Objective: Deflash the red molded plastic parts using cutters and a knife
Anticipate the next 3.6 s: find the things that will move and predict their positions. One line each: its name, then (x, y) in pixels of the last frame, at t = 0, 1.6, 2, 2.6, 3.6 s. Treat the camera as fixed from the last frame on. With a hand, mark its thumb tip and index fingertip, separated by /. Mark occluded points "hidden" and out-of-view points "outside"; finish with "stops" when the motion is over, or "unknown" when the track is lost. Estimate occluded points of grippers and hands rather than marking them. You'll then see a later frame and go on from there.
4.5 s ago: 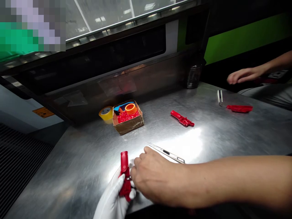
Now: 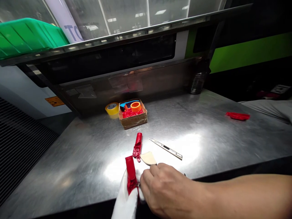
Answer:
red molded plastic part: (131, 175) hidden (125, 166) (106, 103) (110, 197)
beige-handled cutters: hidden hidden (137, 160) (177, 130) (177, 139)
silver utility knife: (167, 148) (167, 148) (167, 148) (167, 148) (155, 151)
right hand: (152, 190)/(153, 191) (153, 195)/(153, 190) (152, 174)/(150, 172) (181, 135)/(178, 134) (157, 153)/(159, 158)

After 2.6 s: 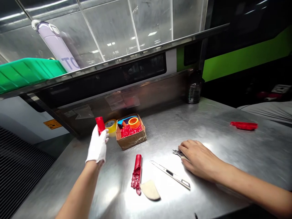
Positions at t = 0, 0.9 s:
red molded plastic part: (101, 126) outside
beige-handled cutters: (180, 154) (181, 167)
silver utility knife: (171, 174) (157, 182)
left hand: (108, 130)/(104, 123) outside/(104, 217)
right hand: (185, 157)/(182, 155) (159, 186)/(161, 193)

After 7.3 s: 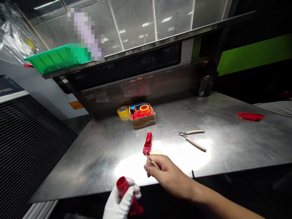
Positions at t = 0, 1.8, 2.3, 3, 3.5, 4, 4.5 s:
red molded plastic part: (128, 196) (134, 202) (135, 203) (138, 204) (140, 203) (133, 201) (126, 199)
silver utility knife: (154, 163) (162, 176) (162, 177) (163, 179) (166, 183) (156, 154) (153, 171)
beige wedge-shaped piece: (156, 153) (156, 153) (156, 153) (156, 153) (156, 153) (150, 163) (143, 174)
left hand: (133, 184)/(132, 185) (130, 178)/(139, 189) unknown
right hand: (145, 168)/(151, 178) (151, 182)/(155, 188) (152, 184)/(151, 190) (151, 188)/(153, 192) (152, 194)/(157, 196) (158, 158)/(159, 159) (151, 174)/(151, 174)

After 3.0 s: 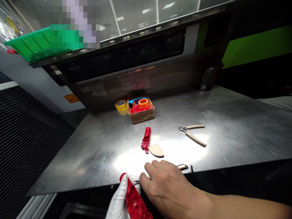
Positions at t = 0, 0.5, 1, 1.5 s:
red molded plastic part: (135, 200) (137, 199) (129, 197) (123, 195)
silver utility knife: (162, 175) (165, 179) (154, 149) (151, 167)
beige wedge-shaped piece: (156, 150) (156, 150) (149, 160) (141, 170)
right hand: (149, 184)/(151, 188) (150, 190)/(155, 192) (156, 153)/(158, 154) (149, 170)/(149, 170)

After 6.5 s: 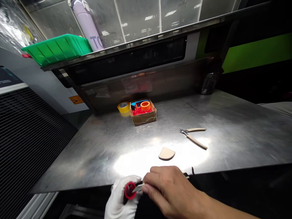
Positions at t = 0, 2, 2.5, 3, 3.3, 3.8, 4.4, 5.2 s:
red molded plastic part: hidden hidden hidden (134, 192) (135, 201) (133, 192) (126, 201) (127, 199)
silver utility knife: (157, 184) (154, 190) (154, 186) (150, 189) (154, 178) (158, 203) (163, 179) (163, 175)
right hand: (145, 187)/(151, 192) (148, 195)/(142, 195) (151, 187)/(154, 193) (141, 191)/(136, 197) (144, 185)/(153, 192) outside/(143, 204) (149, 188)/(151, 190) (150, 184)/(151, 187)

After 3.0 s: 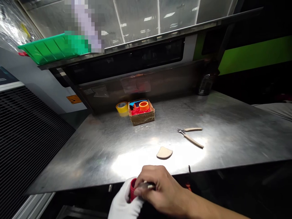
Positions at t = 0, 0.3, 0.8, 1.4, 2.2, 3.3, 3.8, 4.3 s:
red molded plastic part: (133, 190) (134, 199) (131, 190) (124, 199) (125, 197) (130, 202) stops
silver utility knife: (148, 186) (152, 176) (156, 200) (161, 177) (161, 173) (160, 178) stops
left hand: (146, 186)/(145, 187) (126, 175)/(134, 176) (126, 172)/(131, 170) (130, 173)/(137, 178) (132, 179)/(137, 176) (128, 177)/(133, 174) (130, 177)/(128, 173) (131, 180)/(124, 169)
right hand: (139, 189)/(135, 194) (143, 183)/(151, 190) outside/(141, 202) (147, 186)/(149, 188) (148, 182)/(149, 185) (148, 186)/(146, 189) (147, 189)/(146, 190) (145, 185)/(154, 192)

